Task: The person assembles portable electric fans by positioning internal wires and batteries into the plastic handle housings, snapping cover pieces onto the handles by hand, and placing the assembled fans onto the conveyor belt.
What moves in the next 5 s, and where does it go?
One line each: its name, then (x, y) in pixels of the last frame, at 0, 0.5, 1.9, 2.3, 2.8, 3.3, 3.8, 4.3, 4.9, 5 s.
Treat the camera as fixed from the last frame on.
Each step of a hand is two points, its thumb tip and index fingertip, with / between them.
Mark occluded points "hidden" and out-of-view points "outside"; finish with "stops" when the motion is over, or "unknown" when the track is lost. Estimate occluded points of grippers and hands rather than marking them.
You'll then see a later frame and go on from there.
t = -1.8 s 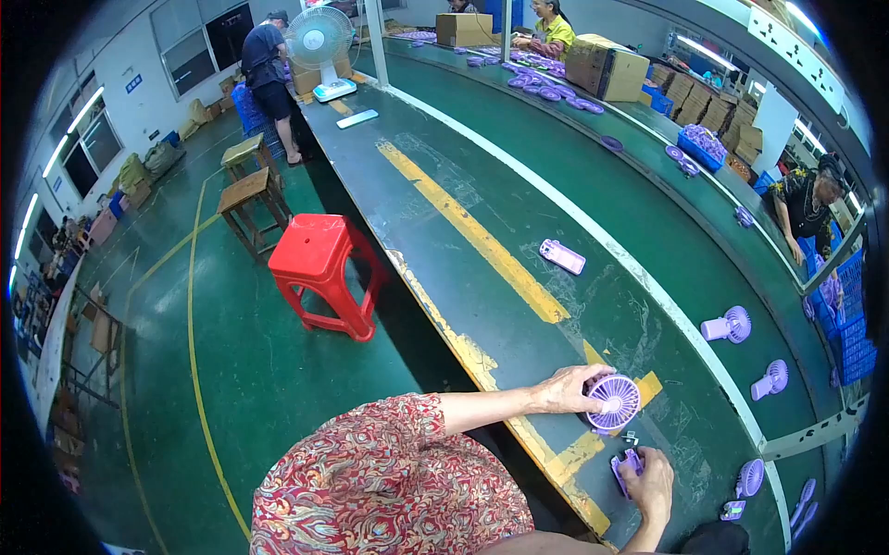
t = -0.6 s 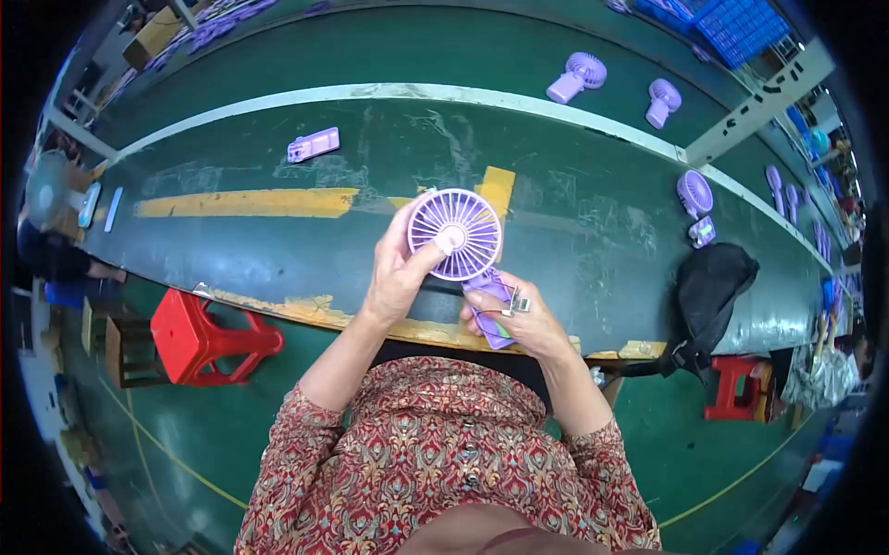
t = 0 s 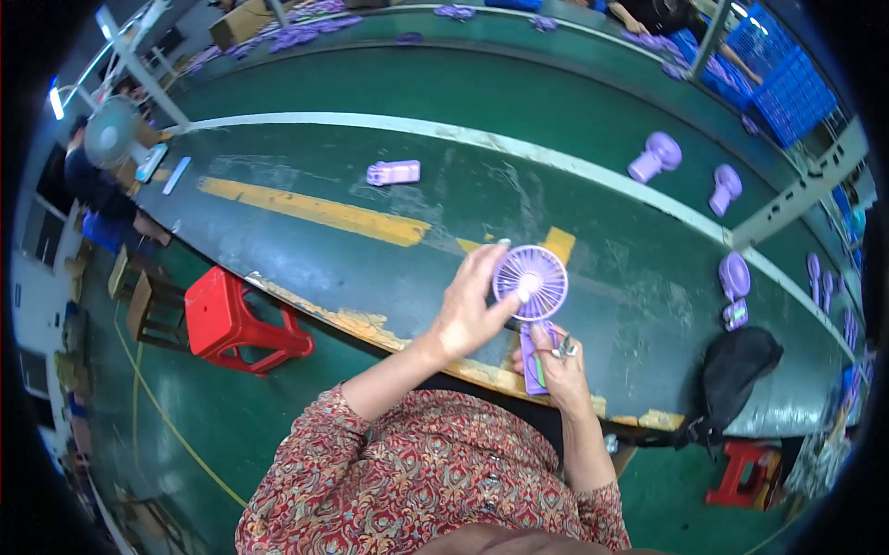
purple handheld fan: (532, 304) (536, 294) (542, 300) (540, 300) (539, 300) (538, 301) (542, 297) (544, 300) (550, 300) (553, 298)
left hand: (520, 295)/(501, 245) (534, 330)/(542, 311) (525, 323)/(521, 320) (523, 325)/(519, 322) (521, 329)/(538, 315) (521, 340)/(540, 325) (523, 338)/(545, 319) (510, 346)/(524, 333) (518, 327)/(528, 315) (479, 254)/(485, 230)
right hand: (534, 330)/(525, 332) (540, 313)/(521, 319) (558, 313)/(535, 317) (552, 318)/(531, 321) (548, 322)/(532, 320) (535, 338)/(527, 320) (544, 329)/(531, 318) (550, 315)/(532, 321) stops

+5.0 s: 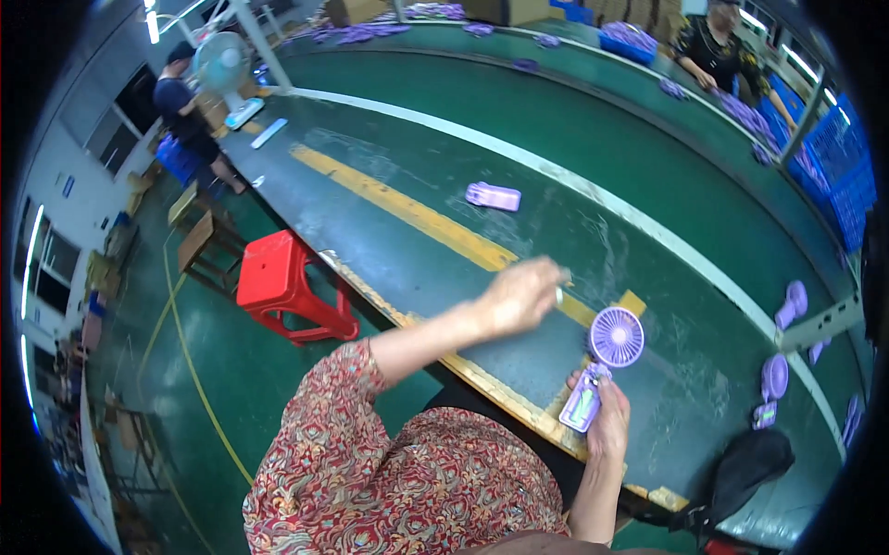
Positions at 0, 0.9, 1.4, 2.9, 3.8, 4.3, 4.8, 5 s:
purple handle cover: (493, 196) (541, 323) (540, 353) (570, 387) (565, 391) (569, 395) (568, 397) (567, 389)
left hand: (554, 298)/(565, 277) (533, 312)/(531, 318) (511, 346)/(540, 329) (560, 418)/(562, 365) (555, 421)/(559, 367) (555, 428)/(563, 373) (556, 430)/(566, 375) (556, 417)/(562, 362)
right hand: (604, 377)/(589, 371) (599, 370)/(583, 363) (600, 374)/(584, 367) (582, 391)/(583, 362) (595, 390)/(585, 363) (589, 388)/(582, 365) (590, 386)/(582, 366) (600, 383)/(588, 367)

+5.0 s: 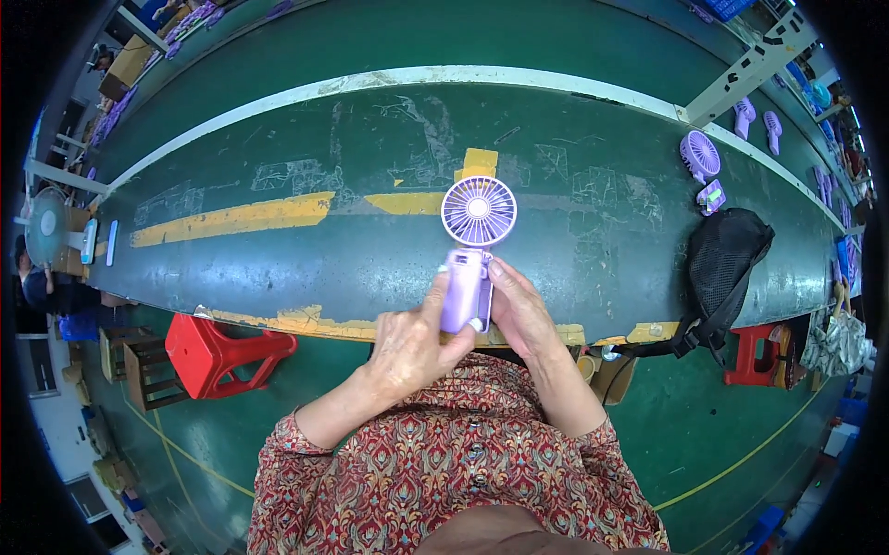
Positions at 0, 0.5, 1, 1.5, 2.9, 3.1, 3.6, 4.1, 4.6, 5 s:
purple handheld fan: (475, 240) (476, 244) (476, 236) (476, 243) (530, 243) (533, 241) (517, 239) (499, 238) (518, 216) (565, 90)
purple handle cover: (463, 290) (412, 238) (412, 238) (412, 238) (471, 289) (472, 289) (474, 290) (477, 290) (489, 271) (502, 126)
left hand: (466, 327)/(436, 268) (459, 277)/(461, 267) (463, 269)/(460, 266) (461, 269)/(460, 266) (464, 316)/(437, 268) (462, 316)/(437, 268) (463, 322)/(438, 271) (469, 303)/(452, 289) (480, 301)/(477, 294) (445, 156)/(444, 161)
right hand: (493, 264)/(473, 254) (479, 276)/(472, 260) (470, 284)/(472, 256) (484, 270)/(470, 257) (479, 288)/(467, 251) (478, 293)/(463, 250) (470, 286)/(462, 252) (485, 275)/(474, 250) (494, 266)/(484, 244) (589, 192)/(610, 173)

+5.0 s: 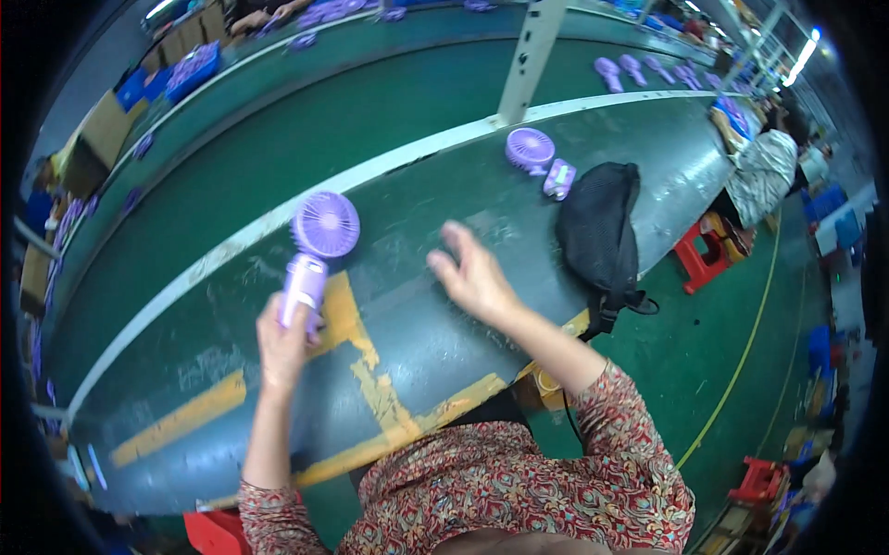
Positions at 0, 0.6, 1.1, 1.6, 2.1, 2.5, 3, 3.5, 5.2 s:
purple handheld fan: (318, 248) (316, 132) stops
purple handle cover: (303, 293) (308, 163) stops
purple handheld fan: (539, 158) (511, 164) (369, 308) (363, 349) (331, 352) (323, 375) (368, 393) (385, 362) (362, 279)
left hand: (306, 300)/(310, 301) (318, 225)/(297, 209) (353, 299)/(328, 268) (338, 367)/(327, 336) (285, 351)/(280, 323) (270, 379)/(274, 341) (341, 385)/(329, 344) (359, 345)/(344, 312) (375, 313)/(369, 295)
right hand: (440, 259)/(453, 227) (505, 192)/(508, 190) (391, 354)/(383, 323) (417, 332)/(407, 315) (414, 372)/(417, 348) (411, 364)/(394, 374) (397, 421)/(378, 413) (406, 397)/(392, 386) (373, 293)/(367, 299)

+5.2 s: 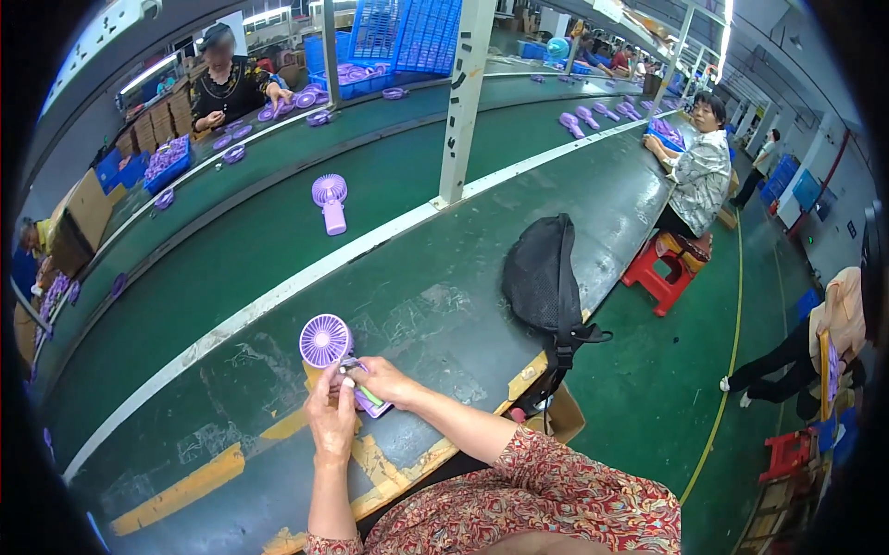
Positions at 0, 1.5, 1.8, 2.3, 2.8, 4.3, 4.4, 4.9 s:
right hand: (346, 369)/(342, 376) (355, 360)/(346, 372) (357, 357)/(346, 374) (360, 356)/(349, 371) (361, 360)/(351, 372) (361, 383)/(345, 373) (365, 375)/(349, 373) (365, 363)/(353, 371)

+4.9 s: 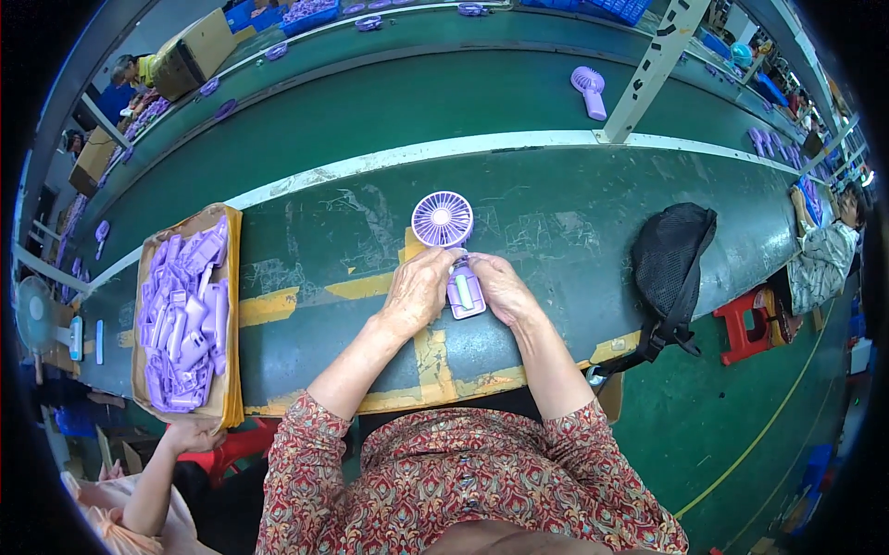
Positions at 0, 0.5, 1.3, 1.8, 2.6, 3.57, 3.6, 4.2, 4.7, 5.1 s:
purple handheld fan: (449, 243) (452, 243) (452, 244) (453, 245) (456, 261) (452, 283) (454, 285) (449, 281) (445, 283) (440, 288)
purple handle cover: hidden hidden hidden hidden hidden hidden hidden (301, 275) (390, 315) (391, 329)
left hand: (443, 271)/(460, 251) (442, 272)/(446, 247) (452, 285)/(449, 279) (457, 282)/(452, 278) (326, 298)/(322, 281) (205, 275)/(203, 254) (207, 274)/(206, 254) (280, 281)/(286, 276) (371, 316)/(383, 279) (396, 352)/(372, 331)
right hand: (470, 258)/(453, 260) (460, 255)/(451, 260) (461, 254)/(452, 262) (461, 256)/(452, 261) (465, 273)/(455, 281) (464, 297)/(452, 303) (464, 297)/(452, 304) (459, 297)/(445, 300) (455, 299)/(441, 302) (454, 309)/(437, 304)

